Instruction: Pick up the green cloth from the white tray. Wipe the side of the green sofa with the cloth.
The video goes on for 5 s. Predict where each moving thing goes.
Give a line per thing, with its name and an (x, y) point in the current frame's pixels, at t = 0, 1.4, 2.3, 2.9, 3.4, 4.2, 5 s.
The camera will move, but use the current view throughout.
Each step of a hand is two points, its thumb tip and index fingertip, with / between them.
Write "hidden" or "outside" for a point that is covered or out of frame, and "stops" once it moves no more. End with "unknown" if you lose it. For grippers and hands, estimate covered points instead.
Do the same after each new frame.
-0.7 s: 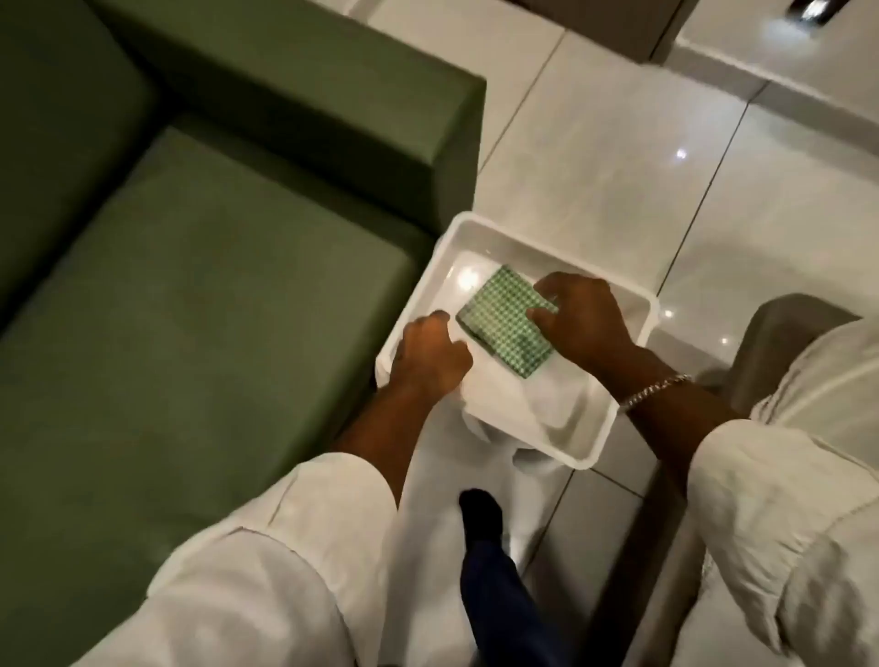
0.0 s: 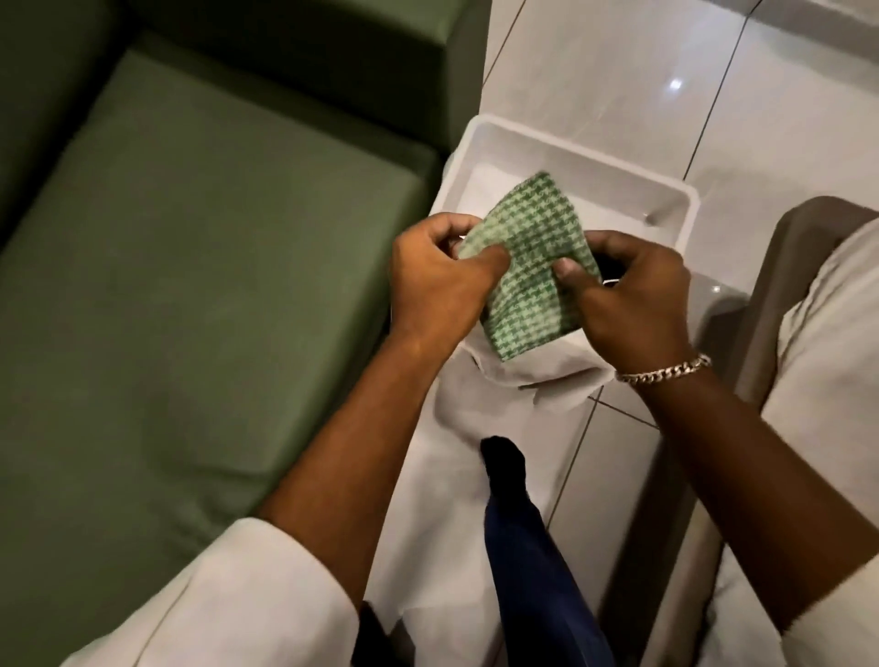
green checkered cloth: (532, 265) (330, 477) (336, 480) (352, 441) (347, 466) (347, 460) (327, 474)
left hand: (498, 258)/(494, 240) (308, 517)/(318, 466) (306, 521)/(316, 471) (307, 508)/(320, 458) (311, 502)/(323, 452) (317, 514)/(329, 460) (284, 567)/(299, 516)
right hand: (560, 258)/(558, 236) (330, 480)/(342, 452) (322, 490)/(341, 458) (338, 449)/(359, 424) (335, 472)/(352, 443) (339, 470)/(352, 439) (322, 479)/(337, 456)

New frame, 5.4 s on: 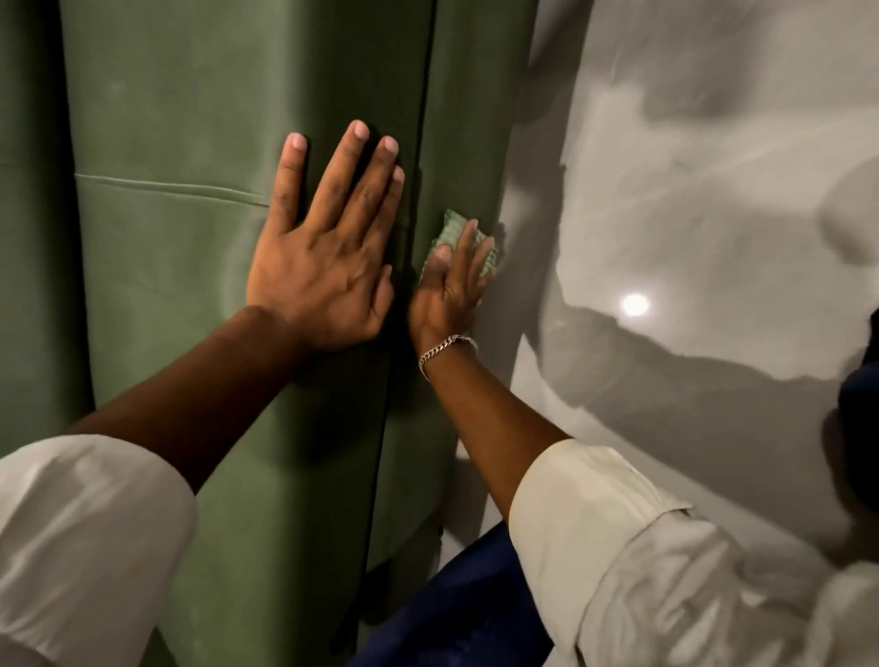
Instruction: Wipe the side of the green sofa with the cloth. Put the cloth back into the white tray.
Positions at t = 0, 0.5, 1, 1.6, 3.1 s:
green checkered cloth: (463, 252) (451, 272) (438, 322) (449, 210) outside
left hand: (391, 262)/(391, 160) (400, 261)/(393, 162) (393, 261)/(393, 160) (392, 258)/(388, 159) outside
right hand: (445, 250)/(470, 226) (429, 277)/(458, 250) (411, 340)/(441, 297) (420, 238)/(433, 185) outside

